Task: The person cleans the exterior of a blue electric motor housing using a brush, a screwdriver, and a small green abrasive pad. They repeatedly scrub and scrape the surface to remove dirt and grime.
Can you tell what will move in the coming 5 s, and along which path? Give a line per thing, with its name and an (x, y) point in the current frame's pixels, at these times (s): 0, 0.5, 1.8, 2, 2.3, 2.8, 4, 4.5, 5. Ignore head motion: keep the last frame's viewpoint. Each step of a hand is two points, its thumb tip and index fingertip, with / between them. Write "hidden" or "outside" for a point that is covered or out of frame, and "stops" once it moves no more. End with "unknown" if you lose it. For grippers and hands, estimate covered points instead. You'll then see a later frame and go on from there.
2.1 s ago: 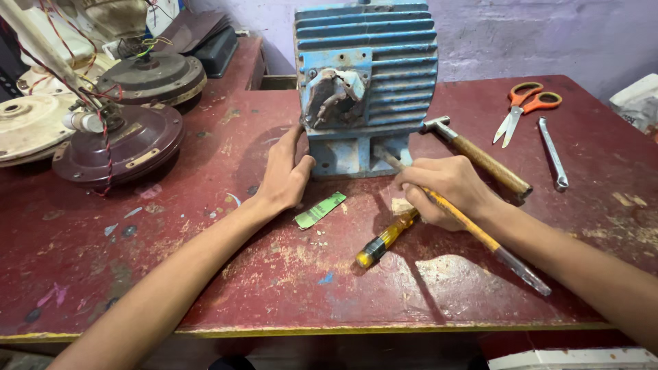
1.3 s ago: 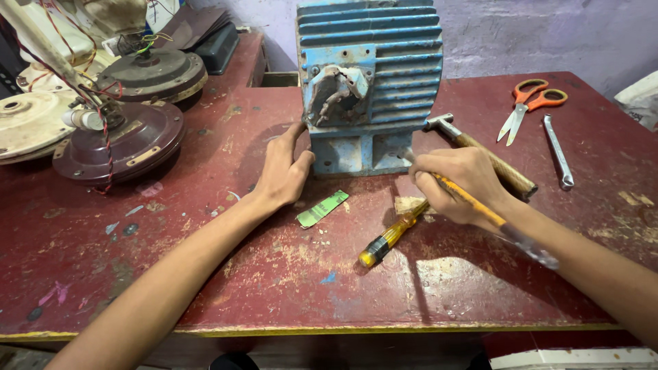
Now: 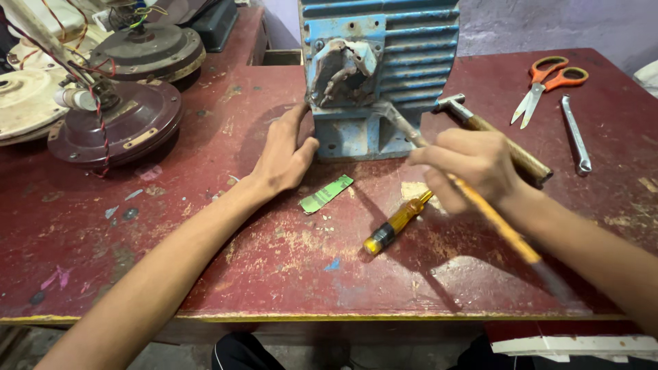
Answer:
long orange-handled paintbrush: (475, 198) (496, 186) (501, 190) (474, 192) (473, 187) (477, 181) (474, 162) (462, 170) (497, 166)
right hand: (433, 159)/(419, 160) (465, 137)/(448, 133) (470, 132)/(457, 133) (445, 150)/(427, 141) (442, 146)/(427, 136) (441, 142)/(428, 136) (444, 121)/(436, 126) (442, 135)/(428, 128) (475, 120)/(457, 108)

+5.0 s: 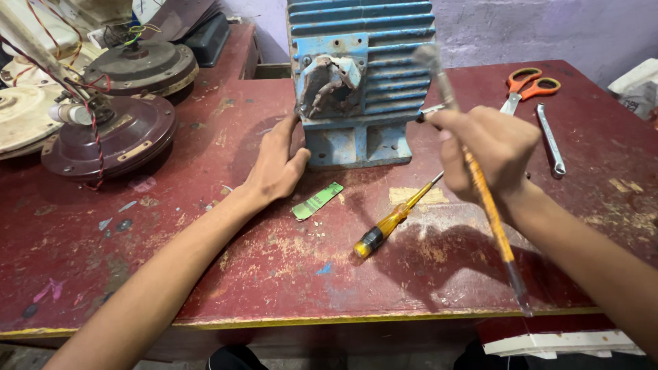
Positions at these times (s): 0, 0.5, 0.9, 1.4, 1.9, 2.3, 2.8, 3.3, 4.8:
long orange-handled paintbrush: (475, 170) (502, 155) (490, 161) (448, 165) (452, 178) (432, 214) (440, 216) (400, 214) outside
right hand: (453, 127)/(436, 117) (484, 101)/(469, 104) (458, 106)/(451, 107) (428, 131)/(414, 122) (428, 137)/(424, 118) (385, 183)/(377, 165) (379, 193)/(370, 173) (357, 193)/(346, 171) outside

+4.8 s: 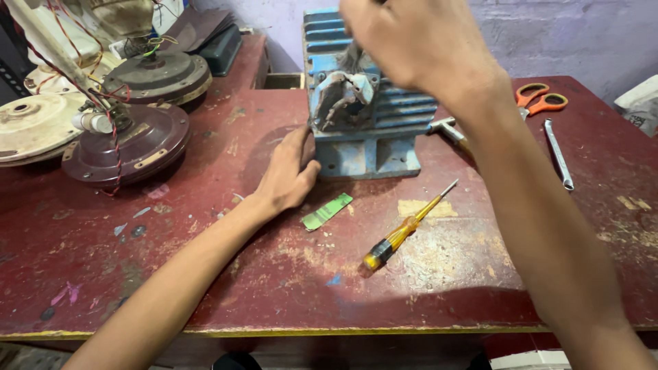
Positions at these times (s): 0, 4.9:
long orange-handled paintbrush: (366, 23) (420, 17)

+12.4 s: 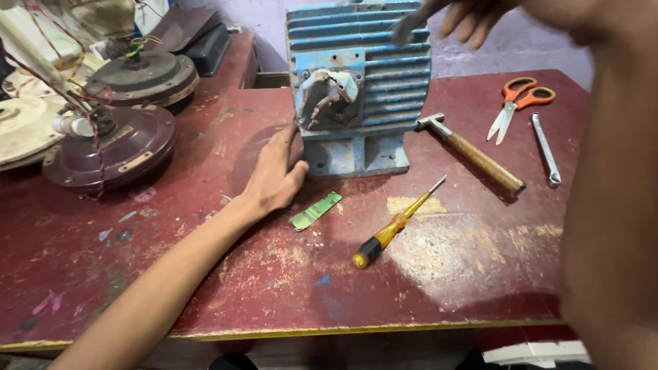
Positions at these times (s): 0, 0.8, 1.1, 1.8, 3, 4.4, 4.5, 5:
long orange-handled paintbrush: (430, 9) outside outside outside (451, 203) (449, 192) (489, 154) (485, 163)
left hand: (302, 165)/(296, 121) (287, 77)/(291, 55) (287, 15)/outside (329, 125)/(303, 21) (324, 117)/(283, 50) (328, 127)/(311, 65) stops
right hand: (463, 1)/(442, 10) (460, 13)/(435, 27) (458, 42)/(442, 54) (442, 49)/(421, 53) (410, 170)/(402, 166) (424, 132)/(416, 136) (458, 102)/(447, 109) (446, 114)/(424, 113)

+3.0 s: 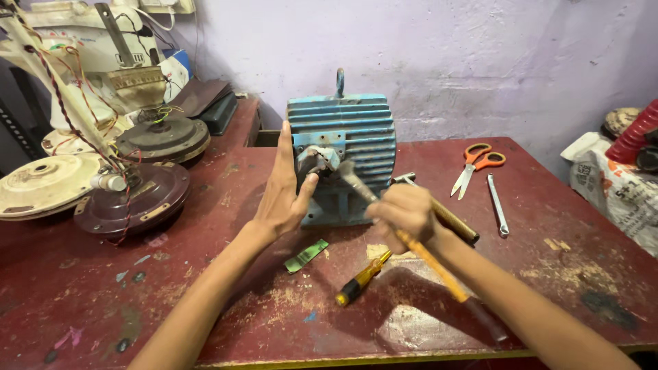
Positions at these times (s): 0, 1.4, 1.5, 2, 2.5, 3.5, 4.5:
long orange-handled paintbrush: (417, 248) (415, 239) (445, 208) (440, 216) (452, 191) (410, 208) (410, 208)
yellow and black screwdriver: (372, 269) (372, 269) (372, 269) (372, 269) (372, 269) (372, 269) (480, 158)
left hand: (313, 176)/(282, 125) (316, 182)/(304, 136) (316, 182)/(304, 137) (316, 186)/(306, 136) (313, 176)/(312, 140) stops
right hand: (384, 219)/(377, 216) (394, 189)/(387, 192) (419, 167)/(411, 172) (408, 177)/(392, 175) (385, 207)/(376, 220) (395, 265)/(375, 244) (435, 155)/(437, 148)

